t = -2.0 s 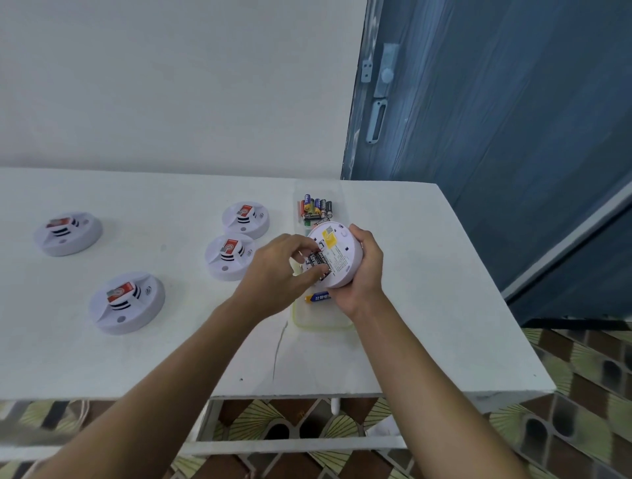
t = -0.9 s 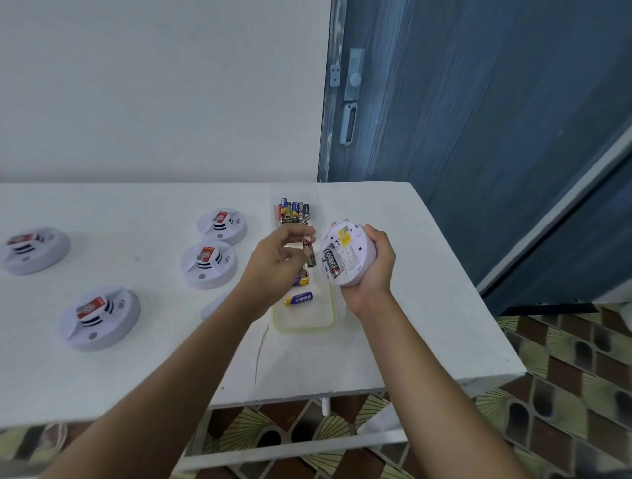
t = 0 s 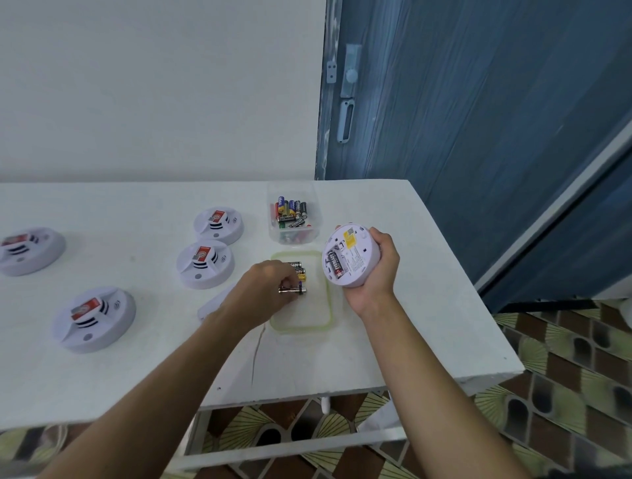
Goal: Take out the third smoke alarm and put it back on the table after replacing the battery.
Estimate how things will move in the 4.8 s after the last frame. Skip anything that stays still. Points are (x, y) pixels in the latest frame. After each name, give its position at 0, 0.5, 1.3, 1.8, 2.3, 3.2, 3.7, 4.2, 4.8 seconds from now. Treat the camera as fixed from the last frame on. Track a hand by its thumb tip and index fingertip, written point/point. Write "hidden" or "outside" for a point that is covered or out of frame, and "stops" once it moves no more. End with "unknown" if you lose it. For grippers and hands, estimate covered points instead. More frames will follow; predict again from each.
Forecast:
white round smoke alarm: (351, 255) (344, 256) (335, 258) (341, 256) (347, 256) (344, 252) (354, 232) (357, 224) (356, 225)
black AA battery: (335, 263) (326, 263) (323, 271) (329, 265) (305, 292) (292, 287) (289, 293) stops
left hand: (295, 296)/(292, 290) (331, 273)/(325, 248) (327, 279)/(312, 285) (333, 274)/(331, 266) (294, 301)/(309, 285) (301, 291)/(289, 292) (294, 208)/(303, 210) (291, 213)/(295, 211) (290, 211)/(294, 210)
right hand: (365, 230)/(343, 231) (353, 230)/(333, 233) (341, 230)/(335, 242) (345, 231)/(338, 241) (356, 231)/(348, 239) (352, 226)/(345, 235) (366, 208)/(354, 214) (370, 200)/(358, 206) (369, 203)/(359, 208)

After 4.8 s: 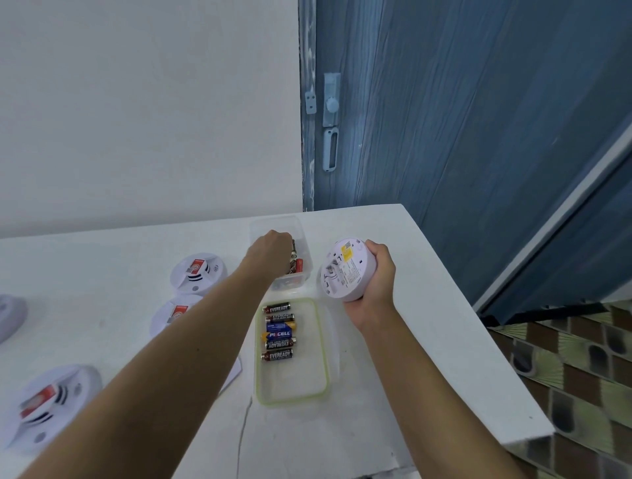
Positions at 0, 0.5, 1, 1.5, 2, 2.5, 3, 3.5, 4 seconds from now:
white round smoke alarm: (348, 270) (346, 271) (346, 277) (342, 282) (343, 285) (351, 285) (351, 272) (344, 268) (343, 270)
black AA battery: hidden (315, 245) (323, 271) (327, 289) (331, 296) (340, 291) (342, 276) (335, 272) (331, 275)
left hand: (276, 253)/(281, 252) (310, 235)/(301, 234) (317, 265)/(305, 269) (323, 276)/(315, 274) (326, 280)/(326, 280) (318, 281)/(333, 280) (276, 257)/(278, 258) (288, 245)/(291, 229) (304, 264)/(317, 241)
right hand: (361, 244)/(350, 251) (364, 246)/(340, 244) (369, 253)/(333, 247) (361, 257)/(322, 253) (359, 259)/(325, 254) (362, 259)/(348, 268) (366, 247)/(345, 249) (358, 242)/(339, 244) (357, 245)/(335, 243)

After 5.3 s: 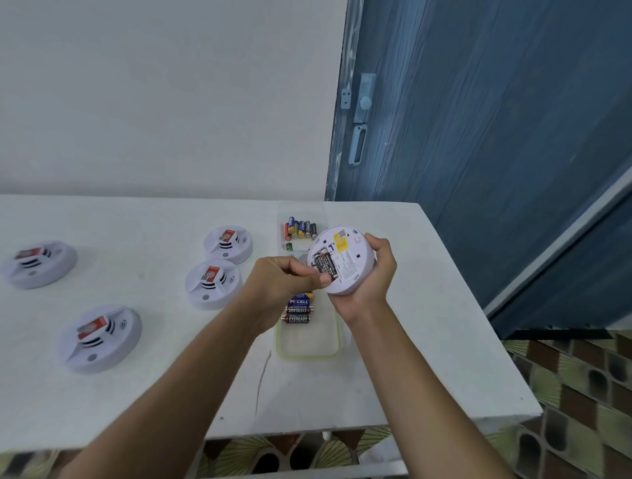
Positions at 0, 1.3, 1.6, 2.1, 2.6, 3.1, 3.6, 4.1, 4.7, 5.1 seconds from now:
white round smoke alarm: (341, 260) (302, 273) (300, 274) (296, 274) (294, 277) (293, 275) (293, 276) (305, 272) (285, 240) (281, 239)
white mounting plate: hidden (240, 290) (259, 268) (279, 274) (280, 278) (280, 278) (283, 278) (297, 269) hidden hidden
black AA battery: (329, 265) (292, 279) (291, 285) hidden hidden hidden hidden hidden hidden hidden
black AA battery: (322, 268) (285, 284) (284, 291) hidden hidden hidden hidden hidden hidden hidden
left hand: (330, 284)/(317, 280) (256, 297)/(240, 264) (278, 277)/(265, 241) (299, 277)/(275, 236) (298, 279)/(275, 244) (296, 283)/(274, 241) (297, 285)/(282, 240) (301, 293)/(293, 263) (254, 231)/(262, 227) (285, 267)/(254, 221)
right hand: (357, 236)/(335, 239) (319, 248)/(291, 244) (316, 246)/(287, 244) (308, 244)/(283, 242) (306, 245)/(282, 245) (303, 240)/(278, 246) (306, 240)/(279, 250) (317, 251)/(293, 254) (308, 231)/(294, 230) (300, 237)/(304, 219)

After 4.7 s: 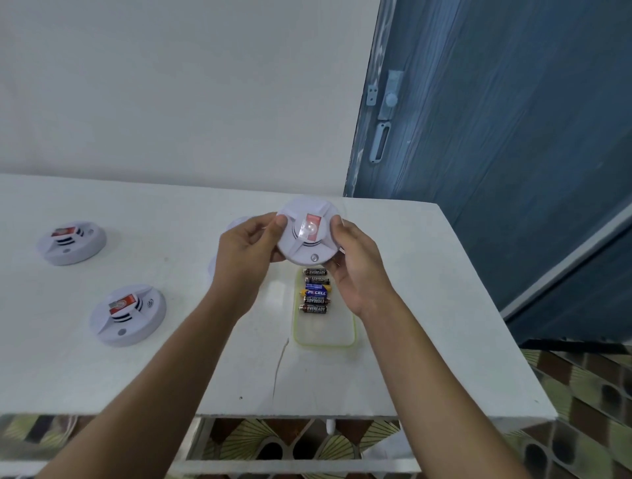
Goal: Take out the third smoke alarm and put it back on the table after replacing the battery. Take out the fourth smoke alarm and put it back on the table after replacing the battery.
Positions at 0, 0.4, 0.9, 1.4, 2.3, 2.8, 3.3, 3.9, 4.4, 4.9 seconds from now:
white round smoke alarm: (309, 230) (305, 229) (299, 230) (301, 234) (300, 234) (248, 240) (189, 222) (202, 227) stops
white round smoke alarm: (127, 314) (127, 314) (127, 314) (127, 314) (127, 314) (127, 314) (127, 314) (127, 314) (127, 314) (132, 300)
left hand: (281, 220)/(288, 217) (310, 256)/(280, 211) (295, 258)/(276, 209) (295, 262)/(279, 211) (296, 261)/(285, 212) (257, 267)/(241, 222) (193, 243)/(178, 213) (204, 246)/(188, 218) (158, 285)/(159, 269) (149, 319)/(145, 269)
right hand: (332, 222)/(318, 222) (324, 228)/(328, 211) (313, 234)/(321, 212) (316, 237)/(325, 216) (315, 237)/(322, 217) (275, 241)/(258, 230) (214, 214)/(207, 219) (222, 227)/(225, 221) (168, 246)/(162, 235) (167, 263)/(155, 252)

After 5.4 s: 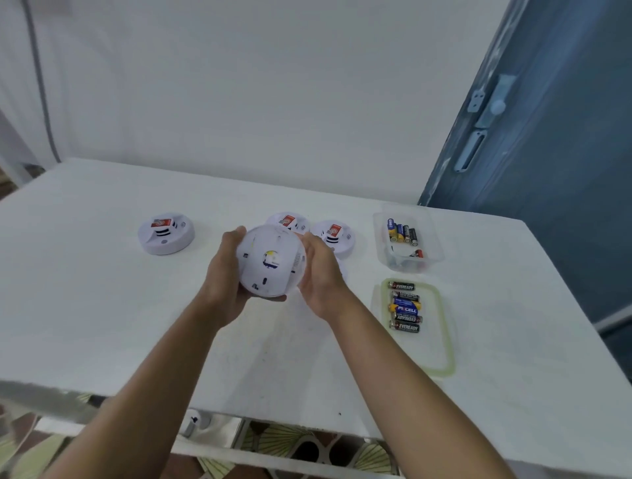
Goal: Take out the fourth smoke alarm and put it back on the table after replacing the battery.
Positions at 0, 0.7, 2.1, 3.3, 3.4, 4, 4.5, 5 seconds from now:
white round smoke alarm: (271, 261) (347, 266) (389, 282) (407, 281) (407, 280) (414, 278) (421, 280) (443, 289)
white mounting plate: (271, 260) (363, 267) (422, 297) (340, 338) (340, 338) (382, 358) stops
blue and yellow AA battery: hidden hidden hidden (385, 288) (385, 288) (389, 285) (399, 286) (423, 292)
blue and yellow AA battery: hidden hidden hidden (398, 284) (399, 284) (401, 284) (410, 284) (431, 291)
left hand: (244, 229)/(280, 238) (328, 227)/(317, 242) (393, 280)/(370, 261) (334, 348)/(320, 316) (334, 345)/(321, 312) (406, 291)/(393, 269) (429, 298)/(399, 272) (447, 304)/(416, 280)
right hand: (300, 235)/(279, 235) (367, 234)/(335, 234) (395, 248)/(378, 243) (428, 256)/(400, 246) (427, 257)/(401, 245) (431, 253)/(400, 244) (436, 254)/(412, 246) (457, 264)/(435, 255)

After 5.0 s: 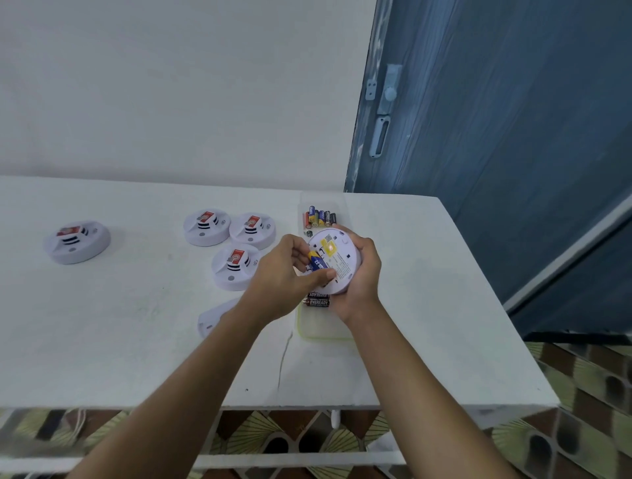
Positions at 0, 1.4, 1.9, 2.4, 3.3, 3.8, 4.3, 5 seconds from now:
white round smoke alarm: (332, 260) (368, 265) (361, 264) (361, 267) (376, 264) (376, 264) (391, 246) (389, 238)
blue and yellow AA battery: (315, 265) hidden hidden hidden hidden hidden (316, 306) (316, 306)
blue and yellow AA battery: (322, 263) (351, 273) (348, 274) (348, 280) (317, 311) stops
left hand: (335, 273)/(309, 255) (354, 282)/(348, 252) (356, 285)/(339, 271) (351, 281)/(339, 284) (312, 317)/(329, 308) (332, 294)/(334, 289) (326, 224)/(328, 223) (345, 218)/(344, 211)
right hand: (344, 236)/(326, 230) (386, 244)/(369, 236) (374, 240)/(357, 235) (372, 244)/(355, 241) (392, 242)/(381, 240) (394, 243)/(381, 239) (409, 227)/(395, 222) (408, 219)/(395, 216)

